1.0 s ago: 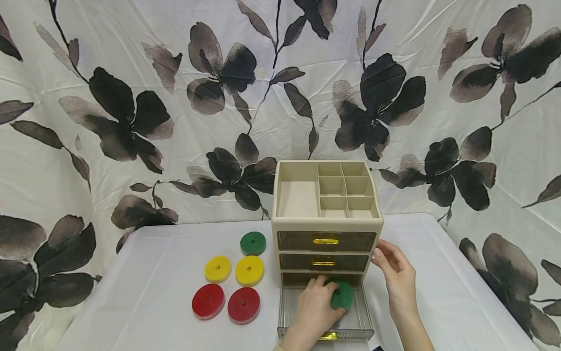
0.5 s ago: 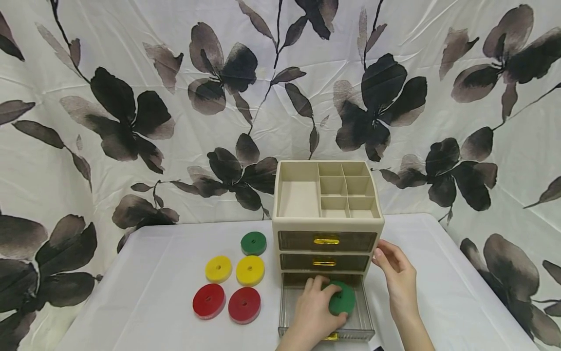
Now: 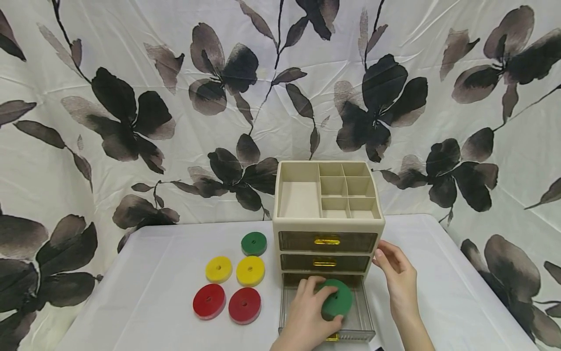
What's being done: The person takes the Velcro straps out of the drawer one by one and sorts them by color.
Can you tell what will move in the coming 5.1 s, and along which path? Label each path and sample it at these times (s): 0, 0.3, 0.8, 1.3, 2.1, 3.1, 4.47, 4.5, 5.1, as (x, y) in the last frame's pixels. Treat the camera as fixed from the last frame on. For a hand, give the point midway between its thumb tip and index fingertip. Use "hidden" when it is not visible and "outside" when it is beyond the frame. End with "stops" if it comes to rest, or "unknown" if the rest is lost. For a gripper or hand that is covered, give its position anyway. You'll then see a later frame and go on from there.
green Velcro strap roll: (335, 298) (330, 298) (316, 298) (284, 298) (235, 266) (224, 246) stops
left hand: (332, 301) (327, 302) (312, 303) (281, 303) (232, 268) (220, 244) (221, 243) (221, 243) (223, 248)

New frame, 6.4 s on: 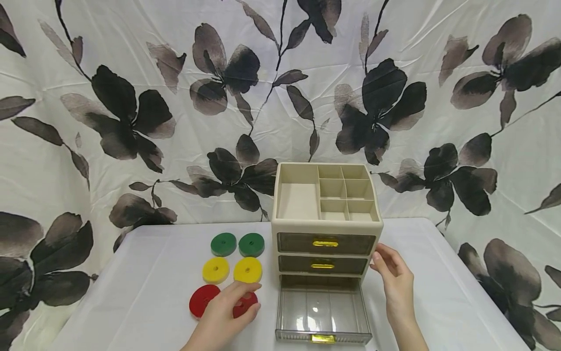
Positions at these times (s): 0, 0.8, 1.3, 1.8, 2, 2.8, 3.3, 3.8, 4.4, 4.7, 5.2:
translucent drawer with gold handle: (323, 313) (323, 313) (323, 313) (323, 313) (323, 313) (323, 313) (324, 310) (323, 303) (322, 297) (321, 293) (321, 288)
left hand: (255, 296) (290, 344) outside outside outside (310, 350) (313, 341) (312, 331) (311, 317) (311, 308) (310, 294)

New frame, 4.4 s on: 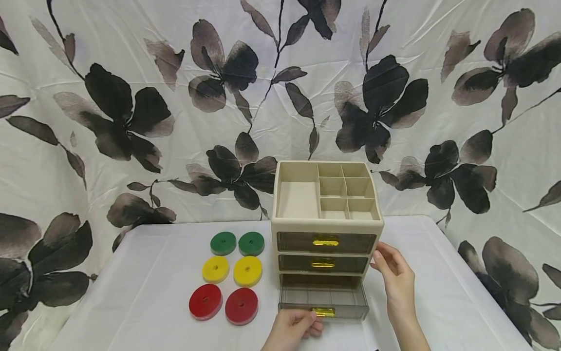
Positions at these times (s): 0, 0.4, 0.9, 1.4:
translucent drawer with gold handle: (323, 296) (322, 293) (321, 287) (321, 283)
left hand: (311, 317) (311, 307) (310, 293) (309, 286)

